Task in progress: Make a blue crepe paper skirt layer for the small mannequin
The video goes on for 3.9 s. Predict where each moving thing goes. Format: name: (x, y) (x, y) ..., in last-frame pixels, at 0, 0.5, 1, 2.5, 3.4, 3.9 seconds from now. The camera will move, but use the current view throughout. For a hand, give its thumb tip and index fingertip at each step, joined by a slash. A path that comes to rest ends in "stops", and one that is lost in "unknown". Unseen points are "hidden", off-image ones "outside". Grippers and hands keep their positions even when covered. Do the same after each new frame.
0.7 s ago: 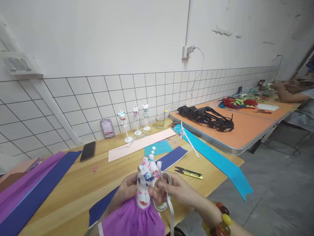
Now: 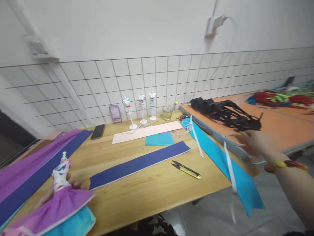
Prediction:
small mannequin with purple and turquoise skirts: hidden hidden hidden (91, 143) (81, 137) (83, 137)
dark blue crepe paper strip with white edge: (141, 163) (141, 163) (152, 160) (107, 152) (134, 155) (105, 150)

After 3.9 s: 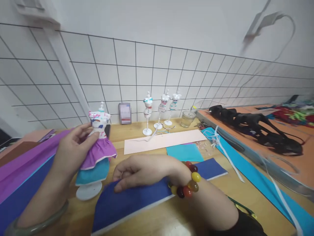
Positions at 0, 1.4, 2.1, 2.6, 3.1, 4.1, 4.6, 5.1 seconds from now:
small mannequin with purple and turquoise skirts: (97, 151) (128, 170) (124, 171) (128, 178) (131, 199) (116, 167) (120, 194) (125, 194)
dark blue crepe paper strip with white edge: (155, 191) (182, 158) (157, 169) (173, 161) (171, 164) (167, 171) (187, 170) (187, 170)
left hand: (101, 132)/(95, 122) (132, 147)/(129, 137) (132, 148)/(130, 139) (121, 151)/(128, 140) (132, 170)/(150, 164) (117, 148)/(112, 130) (128, 168)/(121, 138) (130, 168)/(123, 137)
right hand: (115, 195)/(121, 191) (167, 156)/(164, 156) (140, 156)/(144, 163) (151, 146)/(143, 149) unknown

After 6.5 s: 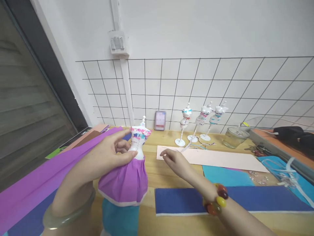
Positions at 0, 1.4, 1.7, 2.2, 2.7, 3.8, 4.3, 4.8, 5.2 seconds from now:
small mannequin with purple and turquoise skirts: (129, 178) (149, 174) (161, 169) (157, 174) (159, 176) (162, 180) (162, 182) stops
dark blue crepe paper strip with white edge: (235, 199) (189, 189) (189, 186) (186, 182) (194, 184) (192, 179) (192, 179) stops
left hand: (139, 150)/(133, 128) (156, 156)/(156, 136) (165, 156)/(166, 145) (166, 156)/(170, 146) (168, 160)/(171, 146) (172, 162)/(174, 151) (171, 164)/(174, 152) (171, 162)/(175, 149) (172, 162)/(176, 150)
right hand: (165, 158)/(161, 158) (181, 181)/(183, 182) (183, 172)/(186, 175) (179, 167)/(182, 175) (177, 165)/(181, 172) (174, 156)/(179, 164) (174, 157)/(179, 164) (175, 157)/(181, 166) (175, 158)/(182, 166)

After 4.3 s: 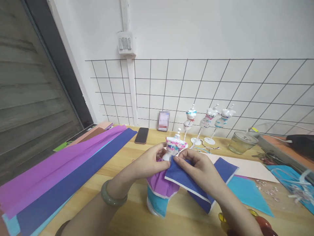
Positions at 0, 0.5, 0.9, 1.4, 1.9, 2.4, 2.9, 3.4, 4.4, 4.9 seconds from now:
left hand: (172, 164)/(176, 152) (172, 162)/(177, 150) (172, 162)/(178, 151) (173, 162)/(178, 151) (173, 162)/(178, 153) (173, 156)/(176, 148) (171, 155)/(173, 153) (172, 155)/(170, 156) (173, 157)/(173, 152) (174, 161)/(174, 153)
right hand: (175, 157)/(179, 165) (176, 158)/(181, 167) (177, 158)/(183, 167) (177, 158)/(184, 168) (176, 157)/(183, 167) (176, 158)/(180, 166) (177, 159)/(177, 165) (178, 162)/(175, 166) (178, 164)/(175, 167) (180, 164)/(178, 167)

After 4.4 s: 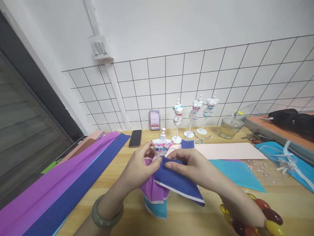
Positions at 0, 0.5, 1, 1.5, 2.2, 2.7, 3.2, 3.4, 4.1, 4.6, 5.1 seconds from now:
small mannequin with purple and turquoise skirts: (155, 182) (155, 182) (158, 185) (158, 185) (156, 186) (155, 186) (153, 186) (153, 186) (150, 186) (149, 186) (152, 187)
dark blue crepe paper strip with white edge: (180, 180) (181, 179) (180, 179) (180, 178) (179, 179) (177, 179) (175, 178) (175, 179) (175, 184) (175, 185) (175, 181)
left hand: (161, 157)/(162, 151) (163, 161)/(163, 152) (163, 163)/(164, 154) (164, 164)/(163, 156) (166, 159)/(166, 152) (163, 160)/(162, 154) (161, 159)/(162, 151) (162, 161)/(164, 150) (161, 164)/(162, 154) stops
right hand: (166, 164)/(164, 166) (168, 163)/(167, 166) (166, 162)/(170, 165) (166, 160)/(169, 163) (164, 161)/(166, 163) (166, 160)/(167, 163) (166, 162)/(168, 159) (166, 164)/(167, 165) (165, 167)/(170, 171) (168, 168)/(163, 171) (166, 165)/(167, 169)

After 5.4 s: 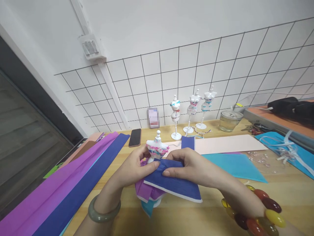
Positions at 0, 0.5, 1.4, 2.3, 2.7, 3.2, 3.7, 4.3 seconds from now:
small mannequin with purple and turquoise skirts: (150, 186) (151, 186) (150, 185) (152, 186) (152, 186) (154, 186) (155, 185) (153, 179)
dark blue crepe paper strip with white edge: (174, 183) (177, 182) (175, 181) (176, 180) (175, 178) (176, 177) (175, 175) (160, 156)
left hand: (159, 162)/(162, 150) (162, 169)/(164, 152) (161, 162)/(162, 151) (161, 162)/(164, 154) (162, 162)/(163, 153) (164, 163)/(167, 150) (164, 158)/(165, 151) (154, 145)/(154, 142)
right hand: (163, 173)/(167, 173) (166, 175)/(166, 174) (166, 167)/(161, 168) (165, 164)/(165, 167) (165, 164)/(165, 166) (165, 162)/(165, 164) (163, 159)/(167, 159) (166, 163)/(158, 165)

